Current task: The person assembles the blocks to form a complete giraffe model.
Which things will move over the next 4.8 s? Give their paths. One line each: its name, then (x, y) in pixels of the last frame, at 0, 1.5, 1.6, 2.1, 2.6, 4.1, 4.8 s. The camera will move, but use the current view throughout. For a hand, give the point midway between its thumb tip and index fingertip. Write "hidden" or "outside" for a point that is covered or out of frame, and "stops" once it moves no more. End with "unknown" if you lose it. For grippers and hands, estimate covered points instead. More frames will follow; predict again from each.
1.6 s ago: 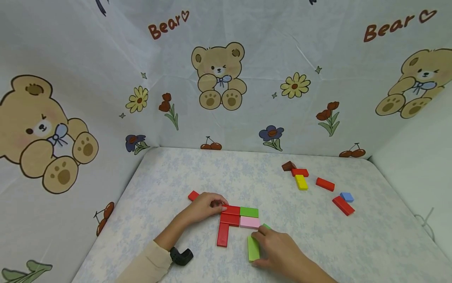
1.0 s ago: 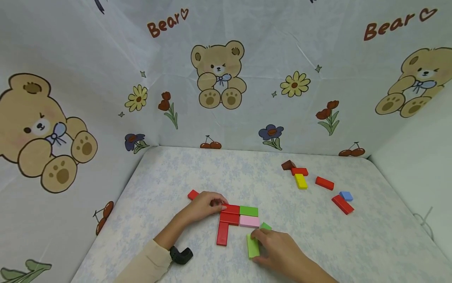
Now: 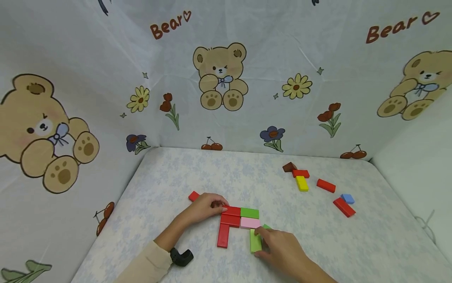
small green square block: (266, 227) (268, 230) (269, 228) (258, 233) (243, 246) (225, 257) (224, 255)
right hand: (258, 249) (273, 237) (274, 236) (264, 240) (248, 253) (232, 265) (232, 264)

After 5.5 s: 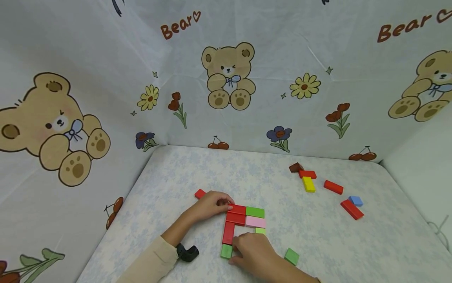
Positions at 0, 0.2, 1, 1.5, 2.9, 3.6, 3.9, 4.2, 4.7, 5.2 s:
small green square block: (292, 256) (292, 256) (291, 256) (291, 256) (266, 260) (262, 258) stops
right hand: (236, 262) (236, 262) (267, 249) (292, 256) (274, 267) (271, 268) (270, 267) (269, 267) (275, 243) (271, 230)

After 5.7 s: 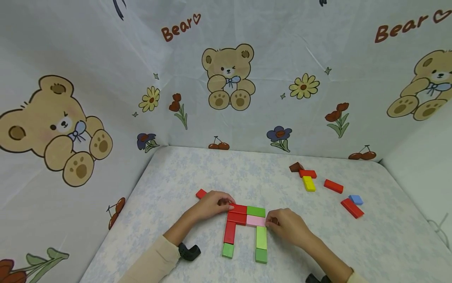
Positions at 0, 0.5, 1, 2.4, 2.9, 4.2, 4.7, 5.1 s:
yellow block: (309, 183) (309, 183) (309, 183) (308, 184) (308, 182) (291, 195) (282, 204) (279, 207)
right hand: (270, 228) (272, 224) (287, 196) (312, 183) (311, 186) (293, 197) (282, 206) (283, 211)

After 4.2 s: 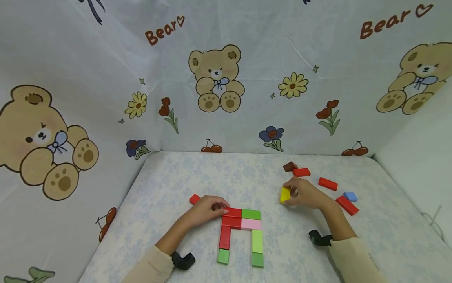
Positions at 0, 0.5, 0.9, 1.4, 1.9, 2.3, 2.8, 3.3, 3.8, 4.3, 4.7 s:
yellow block: (285, 195) (276, 205) (273, 209) (271, 211) (268, 214) stops
right hand: (287, 197) (276, 208) (277, 212) (276, 215) (272, 216) (271, 217) (270, 216) (292, 187) (333, 175) (333, 186) (329, 188)

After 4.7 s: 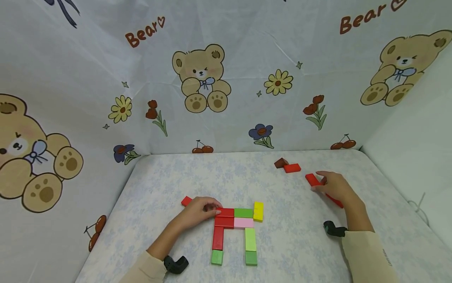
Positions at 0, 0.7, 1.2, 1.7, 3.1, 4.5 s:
orange-red long block: (313, 181) (307, 183) (295, 180) (279, 184) (264, 193) (259, 195)
right hand: (319, 182) (313, 185) (301, 183) (284, 186) (269, 190) (266, 190)

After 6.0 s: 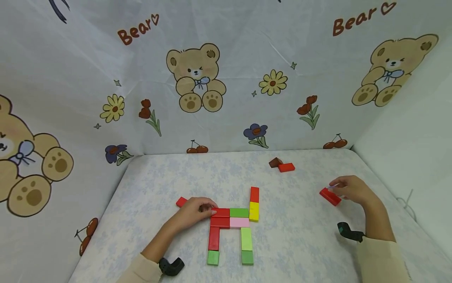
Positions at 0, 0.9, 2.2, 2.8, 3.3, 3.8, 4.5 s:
red long block: (331, 197) (325, 198) (291, 185) (267, 179) (263, 180) (260, 179) (255, 180)
right hand: (334, 189) (331, 200) (296, 188) (271, 182) (267, 179) (264, 176) (260, 178)

